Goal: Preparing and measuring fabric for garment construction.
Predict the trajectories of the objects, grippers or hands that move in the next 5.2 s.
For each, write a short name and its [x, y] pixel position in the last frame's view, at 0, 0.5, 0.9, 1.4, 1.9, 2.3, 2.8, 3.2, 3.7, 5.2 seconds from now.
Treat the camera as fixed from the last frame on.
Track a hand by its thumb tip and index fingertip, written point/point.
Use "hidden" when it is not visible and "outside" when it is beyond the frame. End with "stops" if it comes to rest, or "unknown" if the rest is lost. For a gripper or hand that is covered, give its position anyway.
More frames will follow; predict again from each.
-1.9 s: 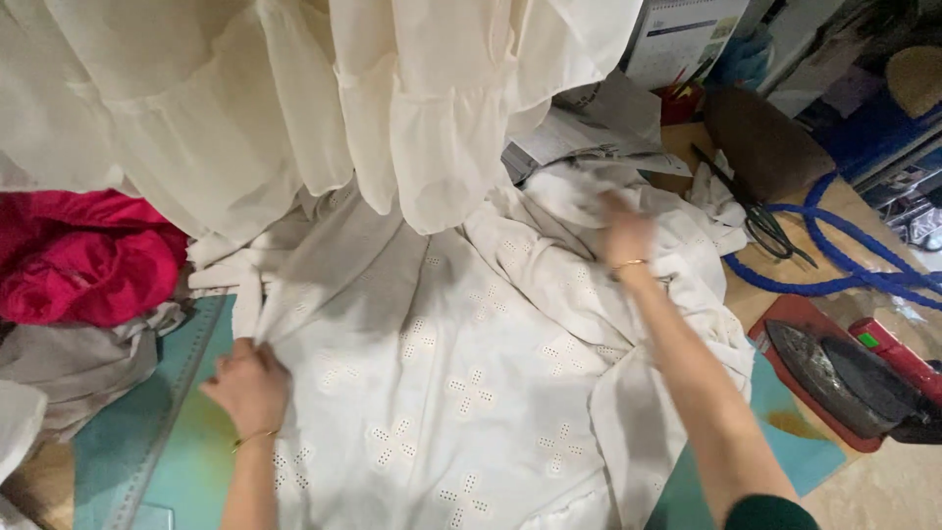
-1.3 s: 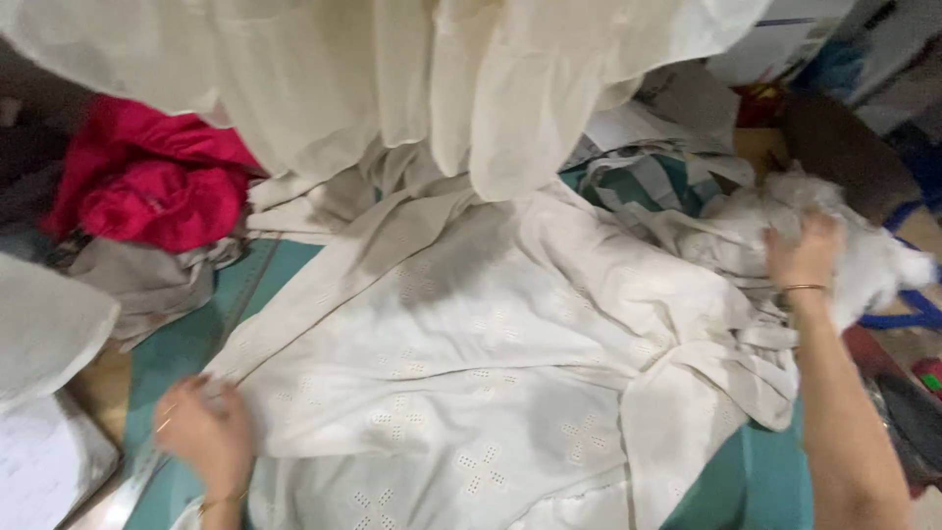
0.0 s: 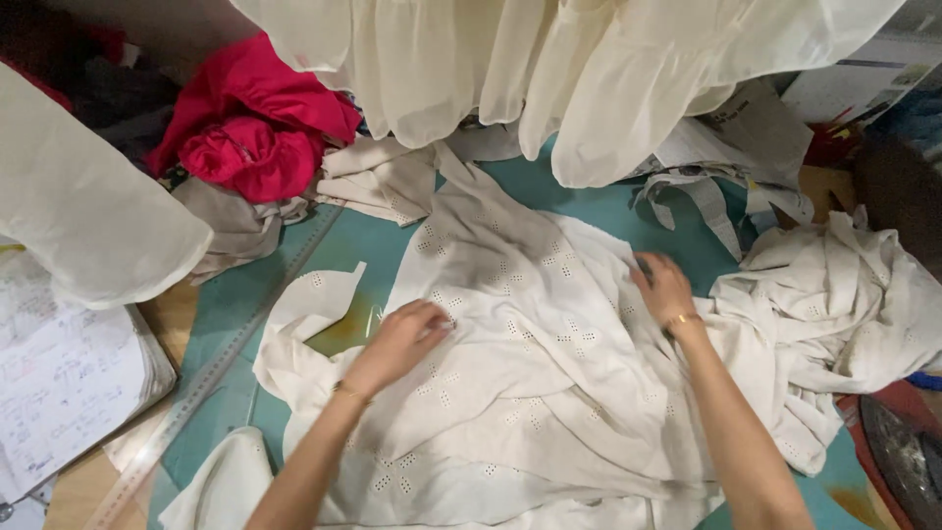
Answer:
white eyelet fabric: [537, 368] [546, 403] [557, 446] [532, 410] [492, 343] [514, 344] [510, 346] [524, 352] stops
left hand: [447, 332]/[443, 322] [558, 395]/[581, 345] outside [341, 355]/[341, 336] [275, 277]/[261, 250] [307, 448]/[324, 422] [311, 495]/[313, 479] outside/[328, 512] outside/[331, 510] [297, 511]/[301, 494]
right hand: [631, 272]/[638, 254] [577, 392]/[579, 385] outside/[661, 512] [707, 281]/[706, 265] [733, 294]/[732, 267] [627, 404]/[622, 393] [686, 426]/[683, 418] [679, 415]/[676, 408] [650, 451]/[645, 437] [690, 431]/[683, 405]

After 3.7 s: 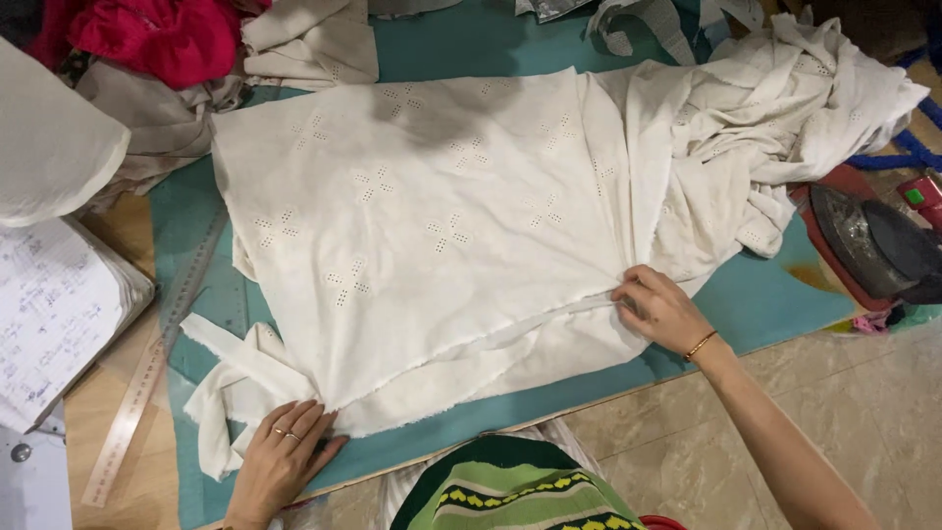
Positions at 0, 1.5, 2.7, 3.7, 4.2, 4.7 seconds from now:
white eyelet fabric: [493, 228] [507, 212] [511, 170] [493, 129] [508, 147] [520, 163]
left hand: [337, 442]/[326, 413] [289, 417]/[289, 401] [140, 152]/[122, 139] outside unknown
right hand: [624, 307]/[619, 296] [661, 280]/[653, 258] [687, 79]/[691, 63] [803, 48]/[785, 43] unknown

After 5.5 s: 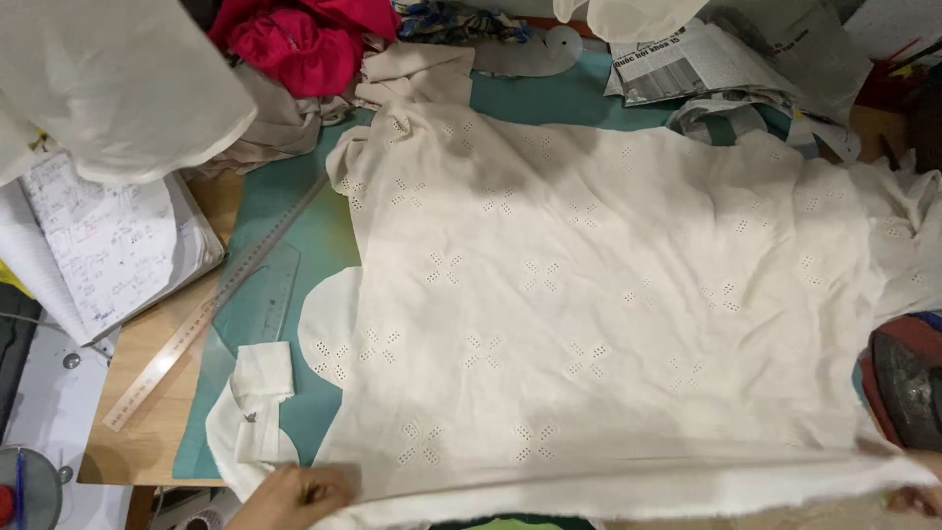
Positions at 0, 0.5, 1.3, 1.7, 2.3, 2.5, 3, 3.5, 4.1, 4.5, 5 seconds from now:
white eyelet fabric: [589, 317] [589, 299] [593, 304] [615, 271] [526, 232] stops
open notebook with handwritten notes: [96, 243] [96, 243] [96, 243] [96, 243] [96, 243] [96, 243] outside outside outside outside [6, 254]
left hand: [342, 501]/[342, 501] [547, 461]/[546, 390] [366, 304]/[374, 292] [431, 14]/outside [221, 312]/[150, 285] [219, 304]/[180, 277] [162, 278]/[167, 296] [210, 292]/[199, 269] [171, 276]/[166, 253] [197, 288]/[185, 262] [190, 273]/[187, 270]

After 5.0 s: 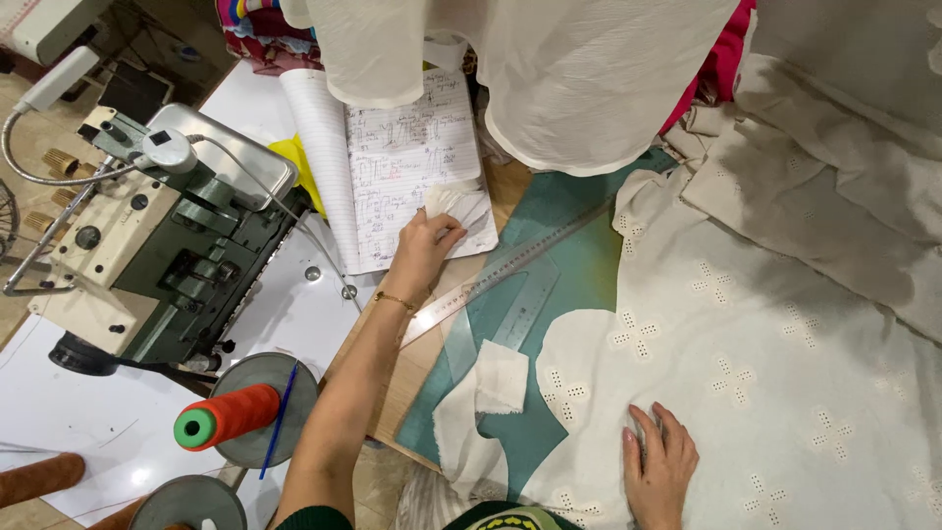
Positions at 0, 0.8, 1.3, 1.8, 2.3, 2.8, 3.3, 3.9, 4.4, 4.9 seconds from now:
open notebook with handwritten notes: [400, 174] [403, 171] [404, 173] [405, 173] [384, 184] stops
blue pen: [278, 421] [278, 421] [278, 421] [278, 421] [278, 421] [278, 421] [256, 463] [428, 402] [587, 262] [470, 194]
left hand: [462, 233]/[458, 228] [464, 250]/[476, 234] [466, 252]/[468, 229] [448, 241]/[472, 211] [437, 258]/[435, 210] [450, 258]/[449, 225] [459, 263]/[448, 241] [451, 265]/[439, 243] [348, 233]/[313, 223] [331, 228]/[333, 232]
right hand: [627, 436]/[635, 412] [625, 434]/[633, 411] [625, 436]/[633, 411] [625, 434]/[633, 411] [481, 384]/[472, 359] [309, 406]/[289, 407] [278, 422]/[275, 421] [423, 406]/[421, 399] [584, 255]/[567, 254] [447, 206]/[451, 204]

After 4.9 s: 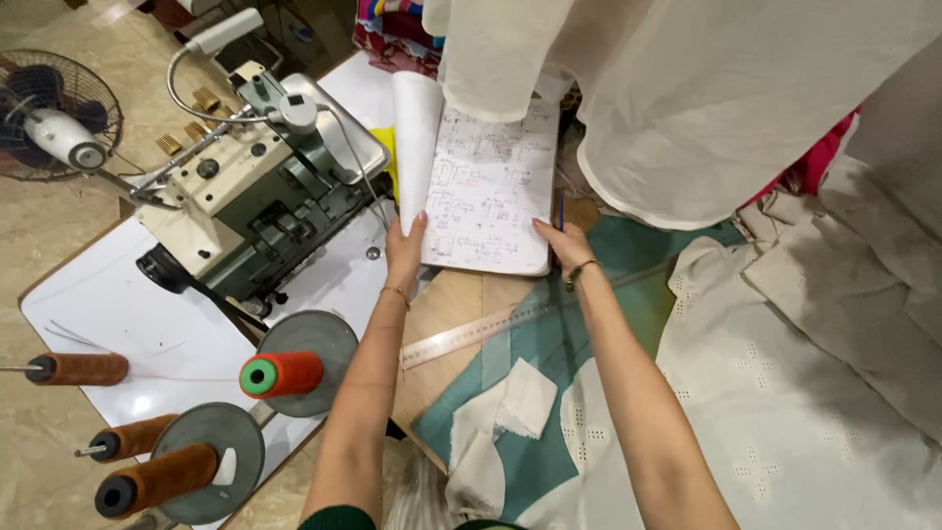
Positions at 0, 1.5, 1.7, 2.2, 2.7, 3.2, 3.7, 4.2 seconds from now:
open notebook with handwritten notes: [481, 184] [582, 181] [594, 218] [576, 207] [583, 213] stops
blue pen: [561, 218] [799, 221] [760, 231] [728, 239] [555, 247] stops
left hand: [423, 213]/[420, 217] [373, 255]/[421, 217] [420, 240]/[436, 222] [462, 231]/[440, 204] [487, 242]/[464, 223] stops
right hand: [536, 223]/[537, 222] [738, 231]/[726, 205] [719, 233]/[717, 210] [726, 232]/[726, 238] [538, 239]/[540, 243] [538, 243]/[545, 255] stops

